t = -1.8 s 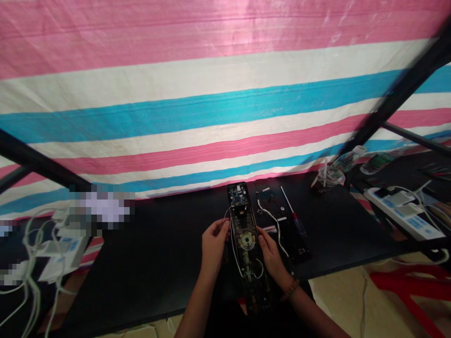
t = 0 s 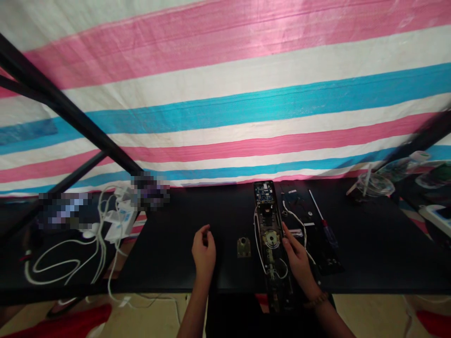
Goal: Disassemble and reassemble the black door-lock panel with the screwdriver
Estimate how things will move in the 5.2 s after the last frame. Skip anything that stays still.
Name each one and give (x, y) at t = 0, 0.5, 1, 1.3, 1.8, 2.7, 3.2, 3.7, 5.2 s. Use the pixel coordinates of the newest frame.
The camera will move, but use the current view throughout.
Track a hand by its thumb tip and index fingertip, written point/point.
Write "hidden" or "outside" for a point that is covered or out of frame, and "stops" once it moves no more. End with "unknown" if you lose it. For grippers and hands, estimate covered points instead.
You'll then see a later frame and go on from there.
black door-lock panel: (273, 243) (272, 241) (273, 240) (271, 236) (272, 237) (271, 237) (272, 235) (272, 234) (271, 230)
left hand: (209, 233)/(209, 227) (218, 234)/(221, 230) (219, 235)/(222, 230) (220, 235)/(223, 230) (220, 235)/(223, 230) (259, 239)/(257, 226) (262, 241)/(259, 227) (261, 240)/(259, 226) (264, 260)/(255, 228)
right hand: (284, 238)/(281, 225) (282, 234)/(280, 221) (280, 226)/(278, 217) (278, 221)/(276, 215) (278, 221)/(276, 216) (281, 227)/(279, 217) (282, 228)/(277, 219) (283, 227)/(280, 216) (287, 231)/(281, 220)

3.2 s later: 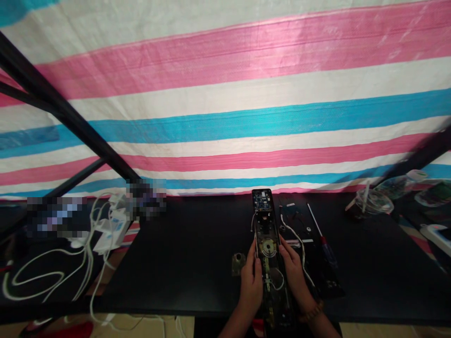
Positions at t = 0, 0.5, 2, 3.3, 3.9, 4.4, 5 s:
left hand: (258, 258)/(256, 242) (257, 257)/(256, 241) (260, 281)/(251, 244) (260, 261)/(256, 242) (259, 259)/(255, 244) (260, 258)/(257, 243) (259, 272)/(254, 242)

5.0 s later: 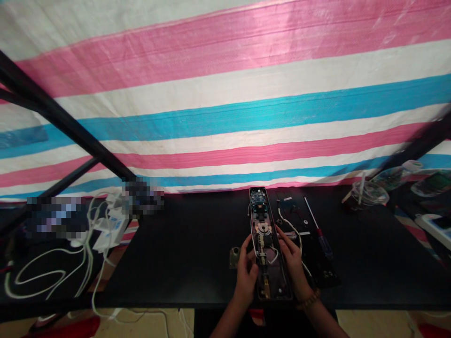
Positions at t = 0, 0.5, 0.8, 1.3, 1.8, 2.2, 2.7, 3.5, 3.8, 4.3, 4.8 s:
left hand: (254, 265)/(250, 236) (253, 269)/(247, 235) (256, 261)/(252, 236) (258, 253)/(253, 237) (258, 254)/(253, 237) (256, 255)/(253, 236) (255, 258)/(252, 234) (256, 254)/(252, 236) (260, 253)/(253, 238) stops
right hand: (279, 240)/(275, 228) (279, 240)/(274, 227) (277, 244)/(275, 225) (277, 245)/(275, 227) (278, 241)/(276, 227) (278, 240)/(276, 228) (282, 241)/(276, 230) (276, 249)/(275, 228) (277, 253)/(275, 229) (270, 230)/(267, 217) (254, 211)/(253, 214)

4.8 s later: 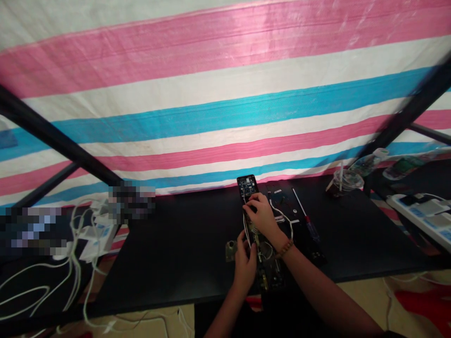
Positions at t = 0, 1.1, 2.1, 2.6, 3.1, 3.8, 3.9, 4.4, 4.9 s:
right hand: (247, 206)/(246, 208) (247, 213)/(246, 214) (250, 213)/(247, 215) (250, 213)/(247, 215) (250, 215)/(248, 217) (250, 216)/(244, 206) (249, 218)/(240, 211) (248, 207)/(241, 205) (243, 196)/(239, 198)

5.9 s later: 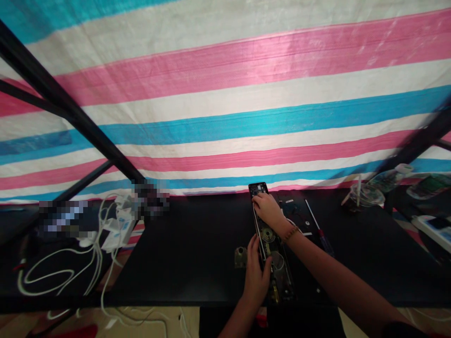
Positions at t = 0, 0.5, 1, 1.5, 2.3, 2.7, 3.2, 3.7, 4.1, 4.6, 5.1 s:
left hand: (266, 256)/(260, 238) (266, 257)/(263, 239) (265, 257)/(266, 242) (266, 257)/(266, 242) (264, 253)/(263, 239) (266, 251)/(256, 234) (266, 252)/(256, 236) (267, 252)/(257, 236) (267, 253)/(256, 236) (267, 251)/(257, 235) (245, 248)/(241, 241)
right hand: (254, 202)/(253, 204) (254, 203)/(252, 205) (255, 204)/(252, 204) (255, 203)/(252, 204) (295, 212)/(290, 210) (299, 229)/(296, 221) (285, 218)/(283, 217) (271, 233)/(270, 230) (268, 234)/(269, 233) (291, 233)/(284, 222) (288, 230)/(284, 224)

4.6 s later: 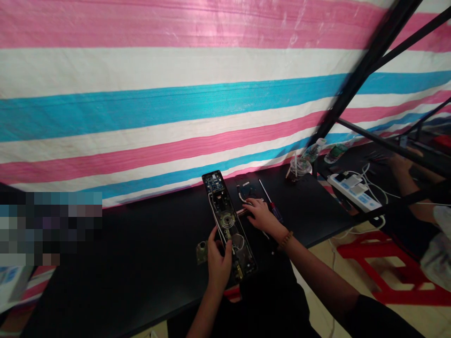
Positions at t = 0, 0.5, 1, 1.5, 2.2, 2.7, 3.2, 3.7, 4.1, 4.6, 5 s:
small metal plate with hole: (202, 252) (204, 249) (229, 229) stops
white flat cable: (264, 232) (264, 232) (259, 212) (259, 215) (259, 218) (263, 227) (260, 223) (258, 220) (259, 224) (251, 225) (244, 229)
left hand: (228, 240)/(217, 228) (205, 245)/(202, 239) (224, 226)/(222, 220) (230, 222)/(229, 216) (234, 241)/(225, 223) (234, 245)/(227, 229) (235, 246)/(234, 230) (235, 250)/(232, 232) (234, 250)/(228, 232) (200, 256)/(203, 249) (193, 241)/(195, 236)
right hand: (250, 216)/(243, 207) (246, 213)/(242, 209) (259, 215)/(257, 211) (242, 192)/(243, 191) (224, 188)/(224, 190) (224, 192)/(223, 193) (224, 193)/(222, 193) (223, 193)/(223, 194) (223, 192)/(222, 193) (250, 238)/(248, 234) (251, 265)/(247, 269)

